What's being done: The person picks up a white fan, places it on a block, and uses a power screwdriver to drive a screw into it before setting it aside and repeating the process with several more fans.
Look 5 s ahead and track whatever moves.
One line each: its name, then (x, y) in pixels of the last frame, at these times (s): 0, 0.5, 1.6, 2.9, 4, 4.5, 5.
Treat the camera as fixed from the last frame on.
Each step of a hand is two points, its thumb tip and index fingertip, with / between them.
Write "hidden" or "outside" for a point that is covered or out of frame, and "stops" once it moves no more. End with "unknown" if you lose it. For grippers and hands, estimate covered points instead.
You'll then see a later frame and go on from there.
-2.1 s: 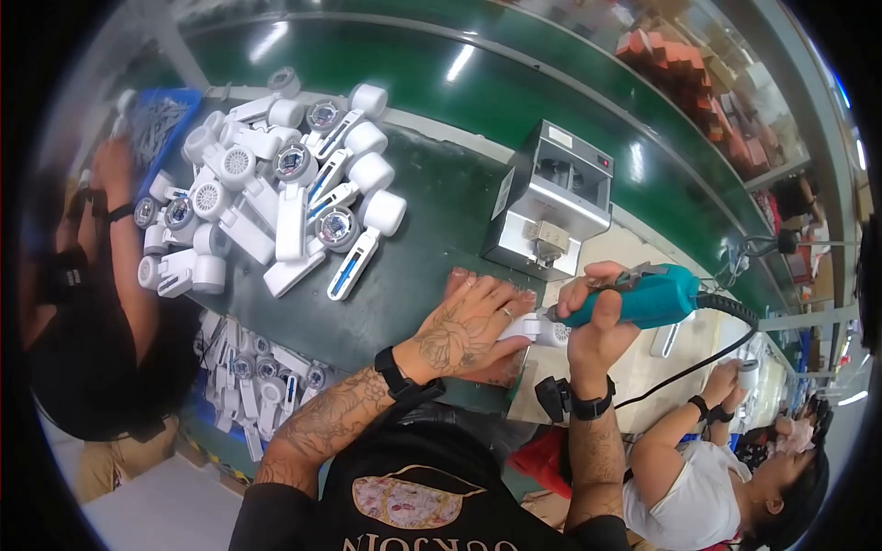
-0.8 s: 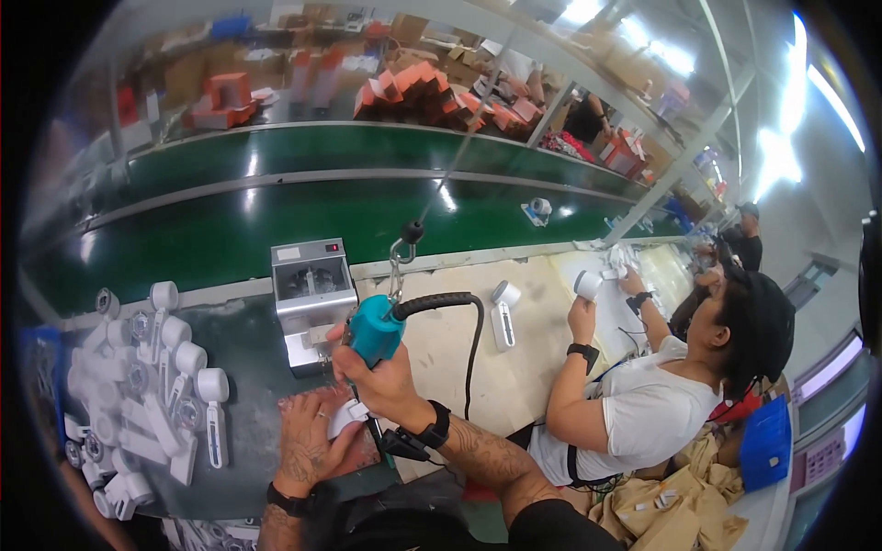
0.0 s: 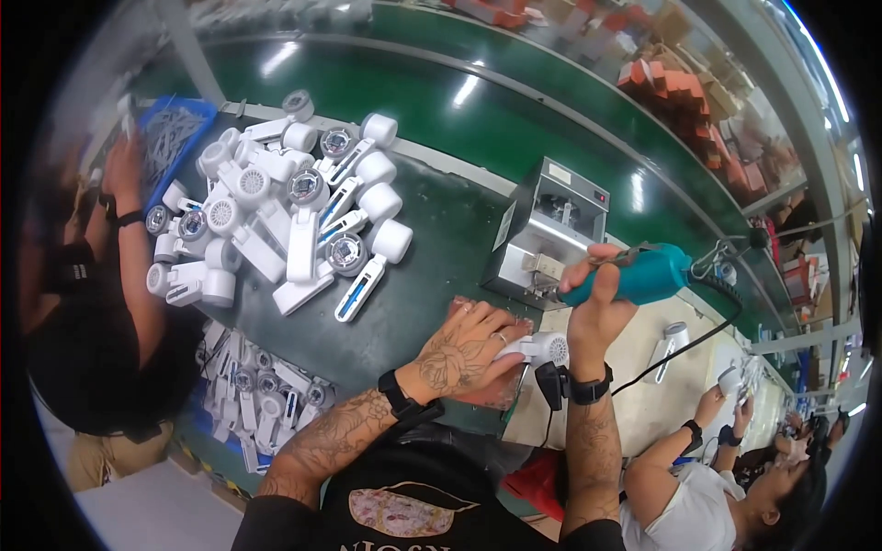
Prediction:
teal power screwdriver: (637, 277) (621, 263) (618, 349) (624, 449) (642, 420) (626, 390) (625, 384)
white handheld fan: hidden hidden hidden (631, 366) (530, 379) (524, 387) (521, 387)
left hand: (517, 358)/(528, 326) (514, 353)/(526, 326) (515, 356)/(525, 324) (612, 361)/(596, 342) (509, 388)/(520, 365) (515, 391)/(516, 373) (514, 393)/(507, 375)
right hand: (614, 266)/(596, 250) (591, 252)/(580, 249) (586, 344)/(575, 337) (597, 461)/(589, 421) (620, 425)/(600, 382) (608, 393)/(585, 350) (598, 390)/(581, 339)

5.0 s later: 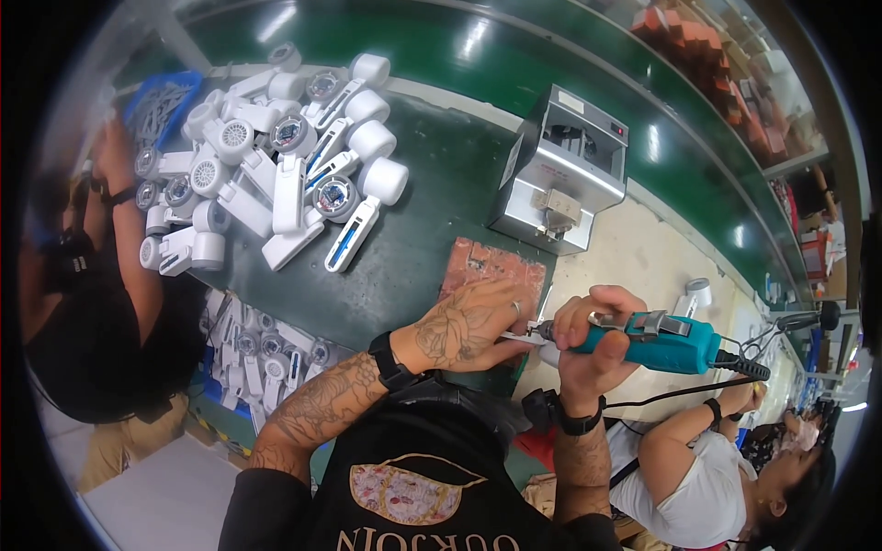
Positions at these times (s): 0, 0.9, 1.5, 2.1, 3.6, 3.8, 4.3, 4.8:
teal power screwdriver: (650, 342) (678, 232) (643, 208) (651, 276) (651, 289) (644, 286) (642, 277) (646, 200)
white handheld fan: (532, 340) (539, 306) (533, 305) (542, 312) (537, 311) (535, 312) stops
left hand: (524, 347)/(516, 326) (528, 320)/(535, 281) (526, 321)/(537, 278) (530, 308)/(537, 276) (532, 323)/(537, 277) (531, 324)/(537, 277) (531, 322)/(537, 273) (527, 313)/(542, 279)
right hand: (620, 348)/(599, 286) (656, 212)/(625, 188) (610, 190)/(594, 188) (640, 276)/(599, 244) (626, 281)/(604, 260) (614, 274)/(598, 265) (613, 262)/(596, 260) (616, 175)/(597, 183)

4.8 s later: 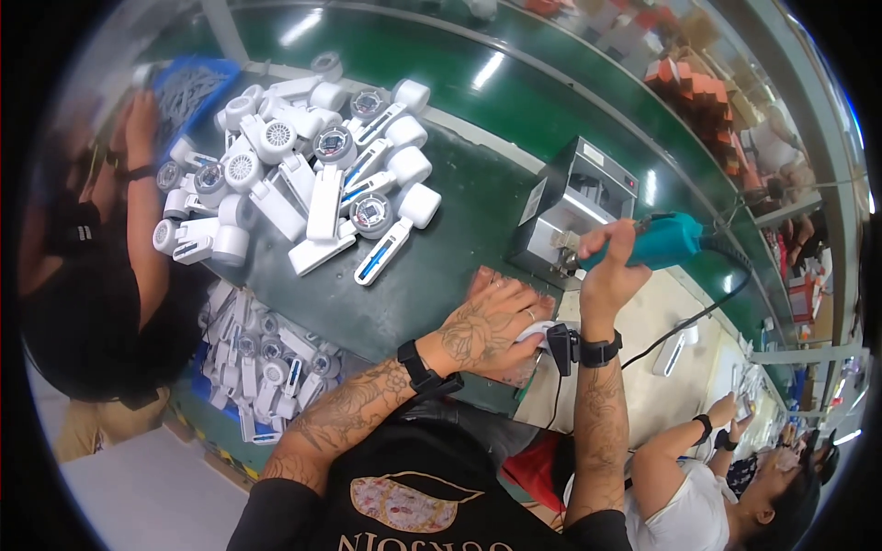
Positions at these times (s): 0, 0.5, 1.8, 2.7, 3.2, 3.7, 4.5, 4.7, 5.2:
teal power screwdriver: (648, 244) (650, 342) (622, 401) (635, 432) (665, 417) (660, 390) (650, 237) (647, 242) (650, 317)
white handheld fan: (674, 350) (674, 350) (674, 350) (680, 339) (656, 344) (550, 341) (534, 342) (537, 339) (541, 339)
left hand: (534, 338)/(550, 309) (534, 339)/(546, 307) (233, 181)/(222, 159) (676, 357)/(675, 325) (647, 358)/(641, 342) (533, 357)/(541, 336) (536, 355)/(544, 323) stops
right hand: (624, 221)/(607, 226) (627, 337)/(610, 315) (597, 401)/(589, 374) (607, 425)/(615, 407) (641, 400)/(645, 389) (647, 389)/(634, 352) (626, 221)/(610, 218) (623, 229)/(606, 230) (629, 308)/(606, 286)

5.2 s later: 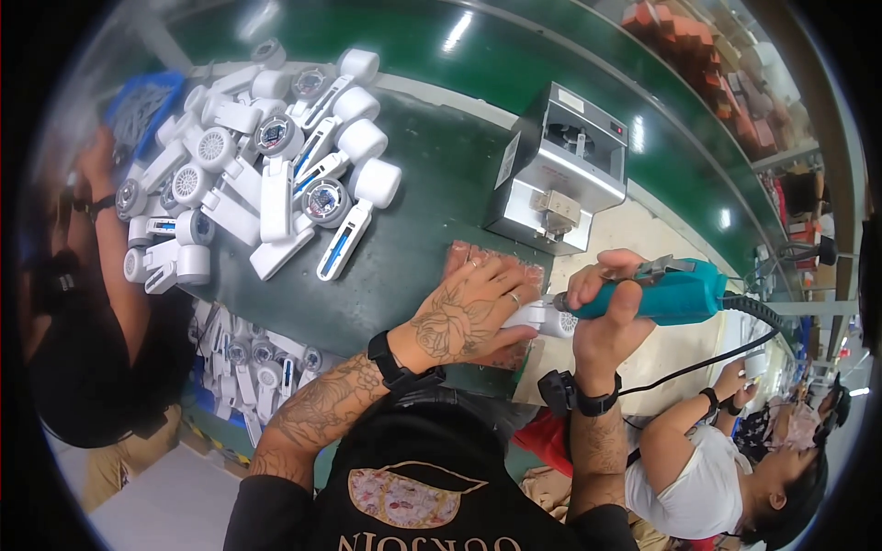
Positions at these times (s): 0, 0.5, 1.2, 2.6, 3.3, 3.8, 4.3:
teal power screwdriver: (659, 295) (644, 293) (623, 203) (634, 330) (679, 399) (661, 379) (662, 382)
white handheld fan: (535, 318) (536, 317) (534, 318) (545, 316) (476, 257) (310, 236) (251, 222)
left hand: (532, 333)/(535, 292) (531, 334)/(536, 290) (521, 327)/(533, 288) (522, 325)/(532, 295) (447, 229)/(473, 271) (310, 196)/(374, 229) (268, 185)/(321, 201)
right hand: (635, 287)/(604, 257) (610, 282)/(593, 277) (581, 195)/(579, 196) (592, 316)/(582, 307) (674, 404)/(652, 361) (650, 391)/(629, 344) (651, 390)/(633, 343)

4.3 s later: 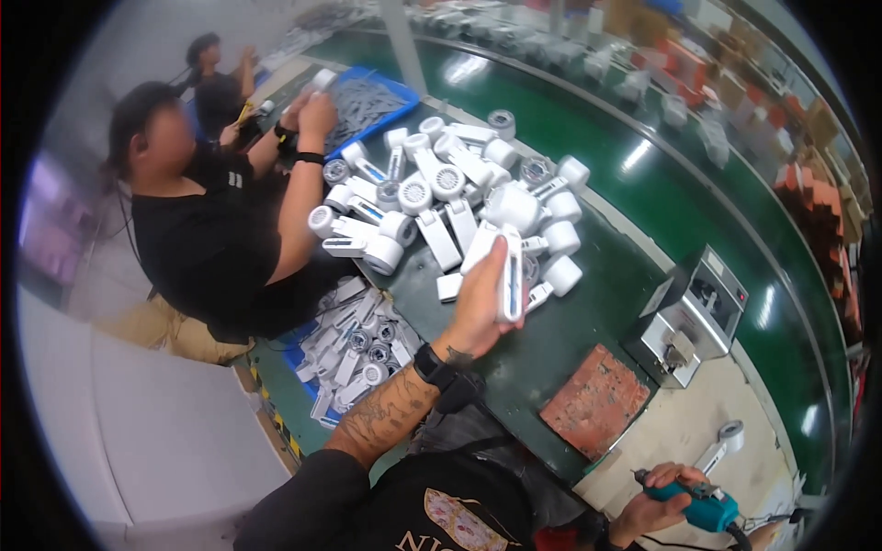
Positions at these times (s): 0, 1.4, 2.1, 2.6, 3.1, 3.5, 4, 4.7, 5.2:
teal power screwdriver: (696, 504) (682, 544) (742, 351) (731, 409) (717, 410) (733, 389) (735, 370) (702, 440) (713, 431)
white handheld fan: (719, 449) (693, 455) (623, 416) (632, 418) stops
left hand: (492, 236)/(522, 268) (680, 457)/(679, 440) (617, 431)/(639, 399) (619, 428)/(641, 393) (617, 428)/(642, 390) (620, 427)/(641, 393) (618, 422)/(638, 393) (619, 421)/(639, 398) (615, 422)/(639, 402)
right hand: (686, 504)/(688, 468) outside/(674, 509) (728, 341)/(717, 326) (716, 401)/(704, 377) (699, 398)/(685, 392) (718, 369)/(705, 361) (725, 357)/(709, 351) (681, 428)/(675, 416) (701, 427)/(692, 411)

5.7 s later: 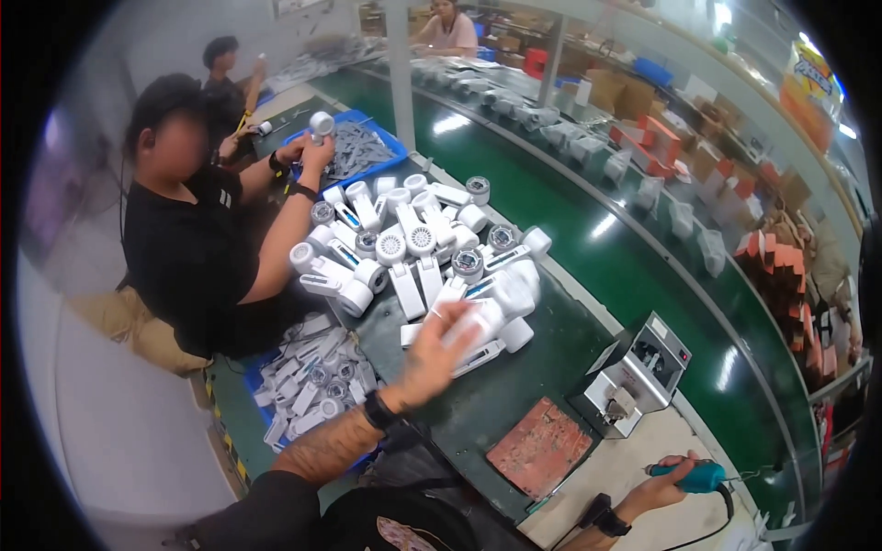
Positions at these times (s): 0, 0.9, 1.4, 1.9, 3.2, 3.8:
teal power screwdriver: (692, 475) (665, 472) (662, 469) stops
left hand: (476, 331)/(473, 310) (576, 343)/(578, 346) (581, 359)/(580, 367) (581, 360)/(579, 367) stops
right hand: (696, 461)/(692, 453) (653, 457)/(661, 446) (648, 455)/(659, 443) (643, 452)/(650, 435) (632, 447)/(641, 438) (642, 453)/(647, 442)

